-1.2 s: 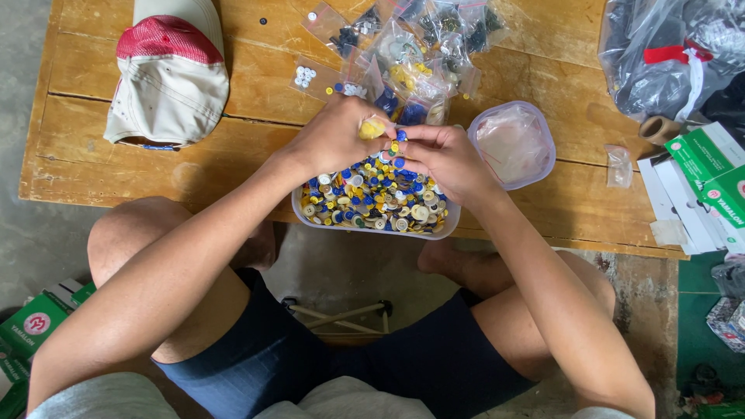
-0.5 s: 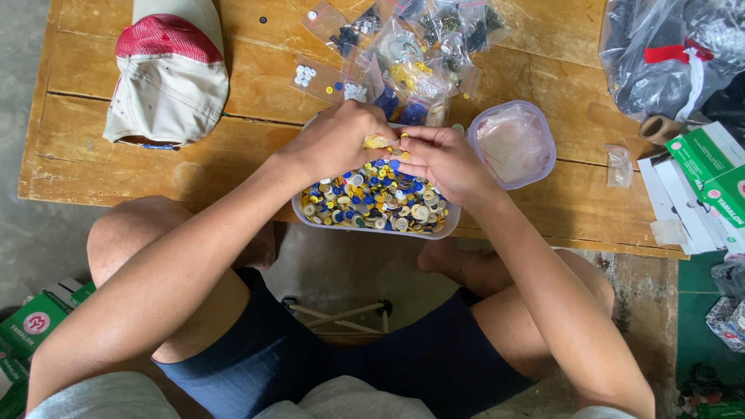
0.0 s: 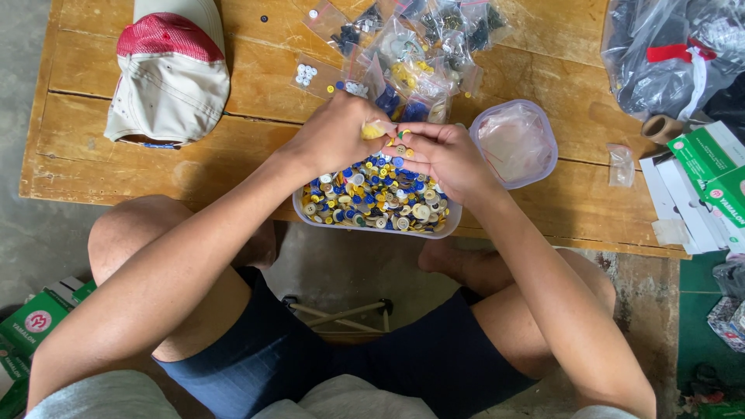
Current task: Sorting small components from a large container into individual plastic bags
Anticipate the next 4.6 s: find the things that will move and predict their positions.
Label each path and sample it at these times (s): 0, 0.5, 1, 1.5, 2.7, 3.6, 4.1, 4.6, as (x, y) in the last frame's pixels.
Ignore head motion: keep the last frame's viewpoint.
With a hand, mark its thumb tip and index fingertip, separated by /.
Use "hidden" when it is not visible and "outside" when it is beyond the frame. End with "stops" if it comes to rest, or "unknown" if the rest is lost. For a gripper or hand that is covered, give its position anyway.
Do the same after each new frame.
small clear bag of yellow buttons: (374, 130) (368, 107) (366, 107) (365, 103) (364, 99) (366, 107) hidden hidden
small handful of buttons: (402, 148) (396, 128) (397, 125) (399, 119) (399, 120) (402, 129) hidden hidden
left hand: (384, 138)/(387, 147) (388, 122)/(391, 114) (392, 121)/(393, 113) (396, 122)/(396, 111) (397, 113)/(396, 106) (395, 121)/(399, 117) (384, 176)/(383, 174) (392, 171)/(394, 171)
right hand: (401, 137)/(394, 123) (406, 134)/(396, 119) (392, 138)/(392, 117) (401, 122)/(398, 112) (395, 130)/(400, 118) (405, 126)/(398, 122) (419, 165)/(412, 164) (419, 166)/(408, 163)

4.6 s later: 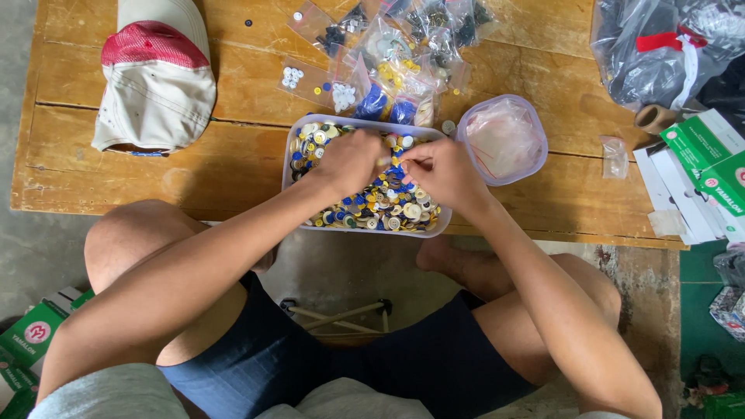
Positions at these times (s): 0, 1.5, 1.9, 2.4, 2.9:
small clear bag of yellow buttons: hidden (384, 176) (378, 145) (359, 152) (366, 134)
left hand: (380, 172)/(382, 172) (380, 184)/(387, 175) (393, 159)/(398, 154) (370, 161)/(379, 158) (382, 140)/(382, 134)
right hand: (406, 166)/(395, 163) (427, 126)/(444, 146) (415, 135)/(404, 146) (402, 139)/(411, 154) (410, 164)/(384, 163)

